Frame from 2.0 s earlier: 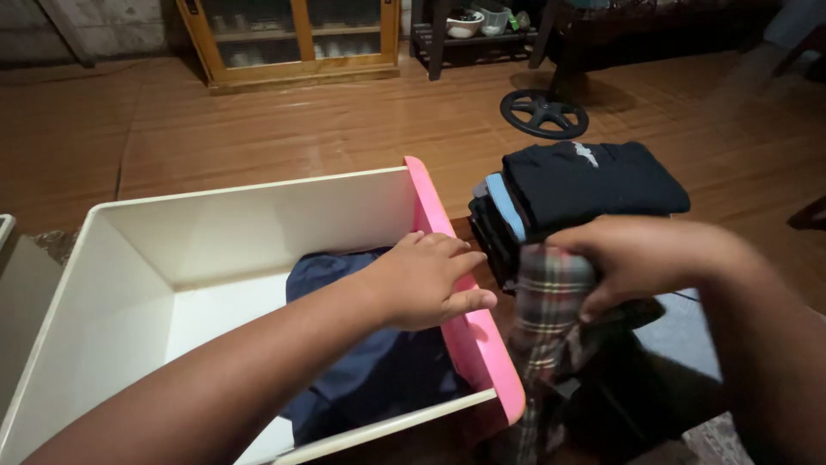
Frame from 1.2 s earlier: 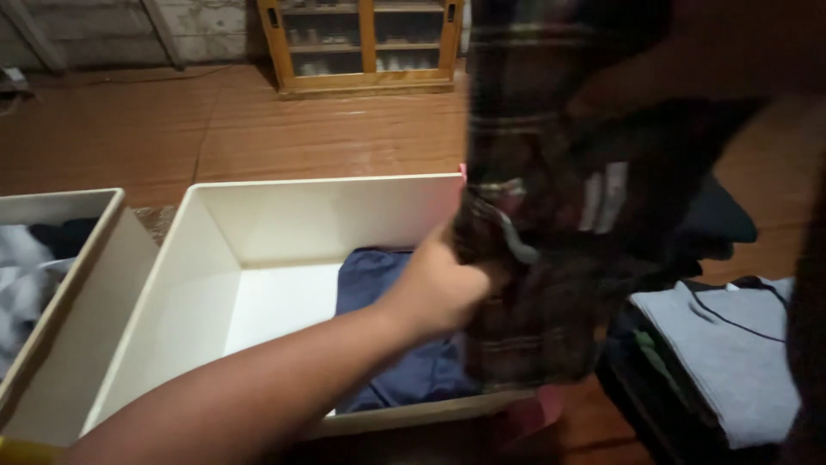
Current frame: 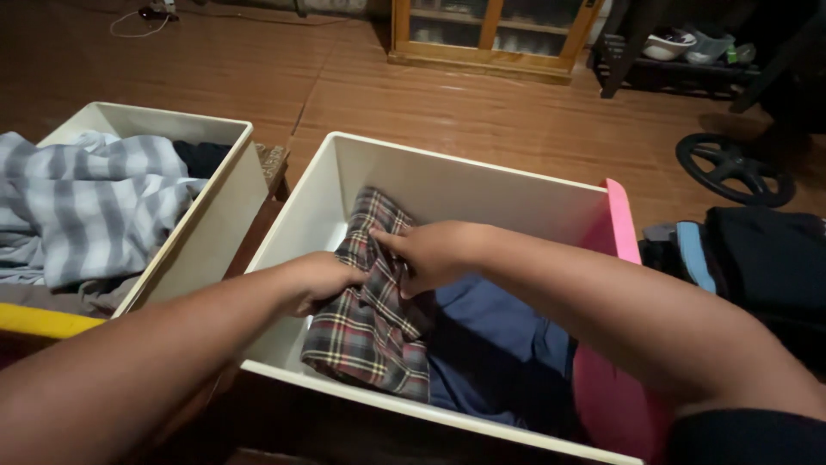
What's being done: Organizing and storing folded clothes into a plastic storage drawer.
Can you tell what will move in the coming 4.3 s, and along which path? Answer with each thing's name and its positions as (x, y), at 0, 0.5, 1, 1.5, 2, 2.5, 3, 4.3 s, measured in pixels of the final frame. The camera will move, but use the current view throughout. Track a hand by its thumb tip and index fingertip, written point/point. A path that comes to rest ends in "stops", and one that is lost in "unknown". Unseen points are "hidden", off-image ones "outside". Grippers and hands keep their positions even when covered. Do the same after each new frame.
left hand: (369, 280)/(367, 290) (355, 343)/(329, 307) (362, 397)/(341, 381) (375, 386)/(355, 364) (401, 396)/(370, 386) (394, 397)/(367, 380) (395, 389)/(357, 379) (386, 397)/(351, 383)
right hand: (406, 298)/(371, 227) (400, 317)/(369, 271) (402, 321)/(371, 276) (371, 346)/(340, 271) (368, 339)/(338, 264) (368, 341)/(339, 264) (369, 338)/(342, 262) (371, 327)/(350, 252)

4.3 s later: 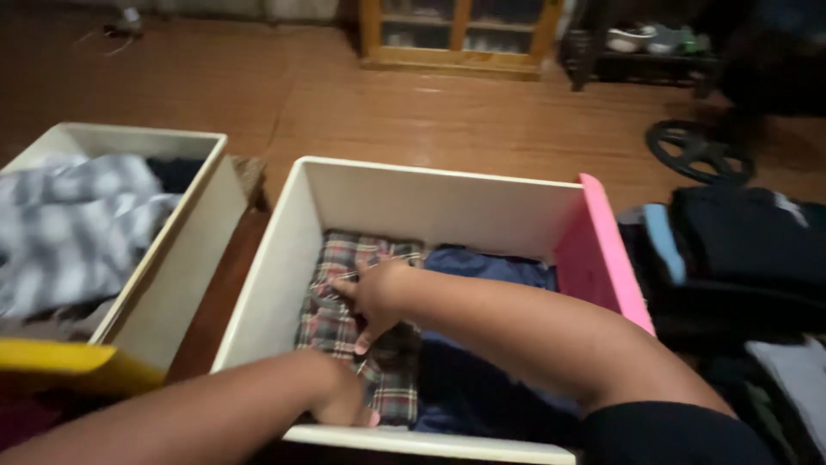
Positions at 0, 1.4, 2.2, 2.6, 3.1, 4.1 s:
plaid shirt: (361, 323) (336, 415) stops
light grey ribbed V-neck sweater: (794, 381) (794, 381) outside outside (612, 196) (361, 257)
left hand: (380, 424)/(343, 412) (744, 388)/(706, 354) (722, 414)/(701, 383) (751, 451)/(753, 416) (607, 199)/(649, 217) (331, 210)/(373, 216)
right hand: (359, 353)/(332, 277) outside outside outside (670, 231)/(684, 169) (462, 169)/(414, 213)

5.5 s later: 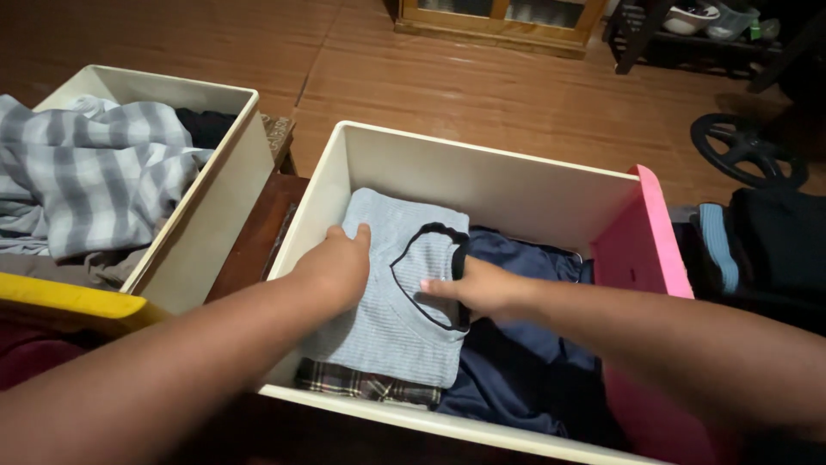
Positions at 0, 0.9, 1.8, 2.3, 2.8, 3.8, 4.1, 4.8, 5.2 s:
light grey ribbed V-neck sweater: (391, 287) (392, 292) (390, 296) (394, 298) (407, 247) stops
black shirt with white graphic: (782, 239) (782, 239) (782, 239) (782, 239) (782, 239) outside outside outside outside
left hand: (346, 267)/(357, 226) (350, 358)/(360, 320) (337, 370)/(332, 367) (356, 352)/(349, 345) (496, 305)/(478, 280) outside/(800, 274) (817, 311)/(780, 286) outside outside
right hand: (424, 287)/(428, 281) (374, 318)/(334, 242) (369, 312)/(340, 234) (373, 312)/(345, 234) (489, 258)/(469, 211) outside outside outside outside

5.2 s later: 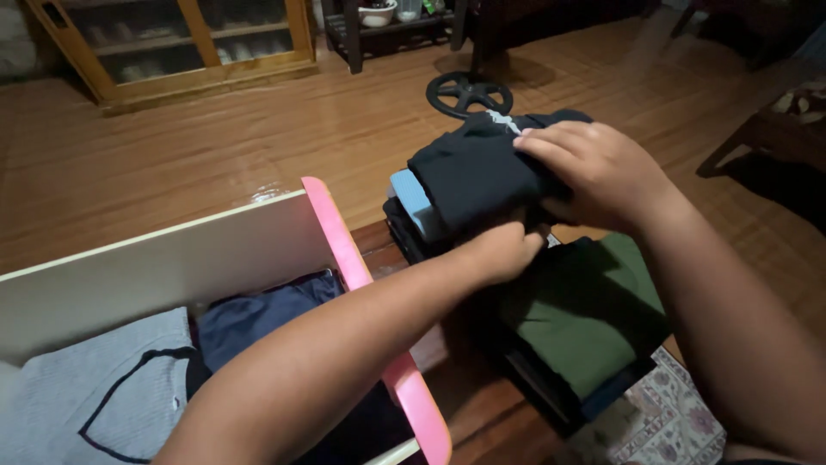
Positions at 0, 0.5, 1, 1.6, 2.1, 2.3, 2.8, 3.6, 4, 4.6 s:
black shirt with white graphic: (497, 168) (566, 208) (599, 294) (518, 327) stops
light blue ribbed V-neck sweater: (412, 198) (412, 198) (412, 198) (412, 198) (412, 198) (412, 198) (464, 184) (468, 180) (469, 129) (235, 159)
left hand: (546, 228)/(537, 197) (574, 267)/(602, 225) (598, 348)/(617, 321) (521, 414)/(533, 378) (479, 413)/(480, 350) (469, 418)/(461, 335) (406, 329)/(388, 273) (393, 348)/(377, 285) (385, 324)/(375, 278) (204, 157)/(243, 131)
right hand: (548, 198)/(520, 143) (643, 197)/(617, 170) (677, 285)/(661, 258) (667, 319)/(655, 274) (521, 229)/(512, 168) (489, 213)/(466, 166) (484, 208)/(455, 180) (481, 179)/(459, 167) (475, 124)/(460, 99) (240, 135)/(233, 98)

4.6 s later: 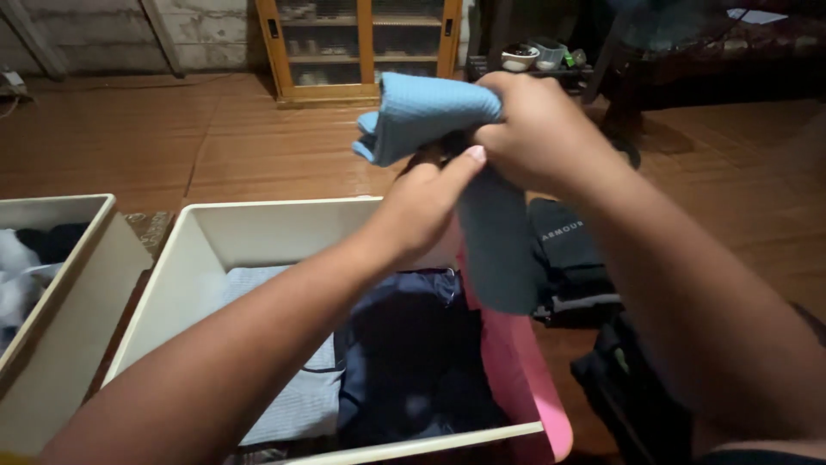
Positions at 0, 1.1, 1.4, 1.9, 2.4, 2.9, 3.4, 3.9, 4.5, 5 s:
light blue ribbed V-neck sweater: (465, 155) (256, 305) (268, 343) (266, 366) (265, 371) (255, 374) (256, 368) (260, 367) stops
left hand: (475, 146)/(485, 135) (183, 229)/(226, 238) (225, 260)/(234, 241) (246, 297)/(240, 263) (255, 298)/(220, 238) (249, 333)/(227, 299) (273, 447)/(231, 460) (240, 458)/(245, 439) (231, 445)/(218, 432) (238, 452)/(209, 443)
right hand: (482, 137)/(480, 110) (328, 371)/(302, 308) (298, 370)/(293, 344) (299, 389)/(302, 353) (307, 389)/(300, 333) (300, 355)/(323, 324) (249, 400)/(202, 324) (222, 387)/(190, 323) (238, 408)/(197, 329) (236, 402)/(198, 327)

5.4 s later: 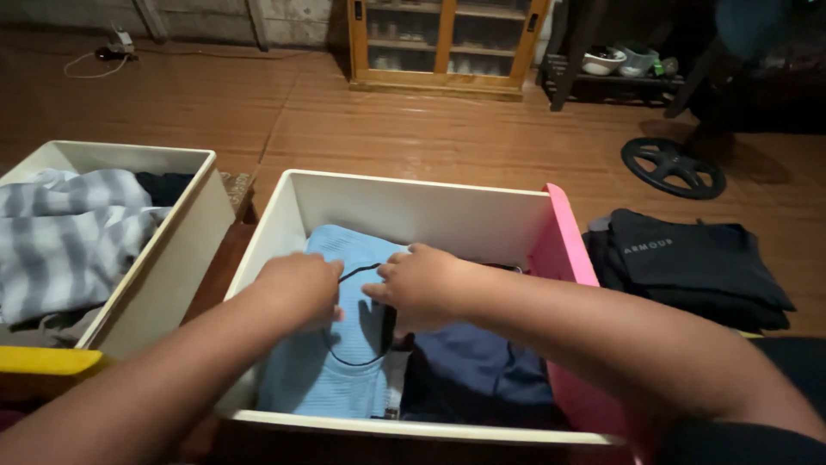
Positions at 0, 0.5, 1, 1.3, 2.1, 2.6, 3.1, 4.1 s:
black ARMOUR shirt: (690, 261) (690, 261) (690, 261) (690, 261) (721, 255) (720, 248) (775, 228) (578, 205)
left hand: (340, 325)/(320, 298) (352, 308)/(353, 267) (558, 351)/(566, 293) (570, 373)/(573, 316) (572, 368)/(565, 317) (575, 366)/(565, 318) (596, 334)/(590, 292) (573, 221)/(541, 170)
right hand: (398, 345)/(362, 294) (620, 273)/(600, 214) (712, 287)/(708, 244) (696, 316)/(671, 250) (707, 308)/(686, 251) (707, 287)/(700, 245) (772, 258)/(770, 206) (550, 167)/(564, 149)

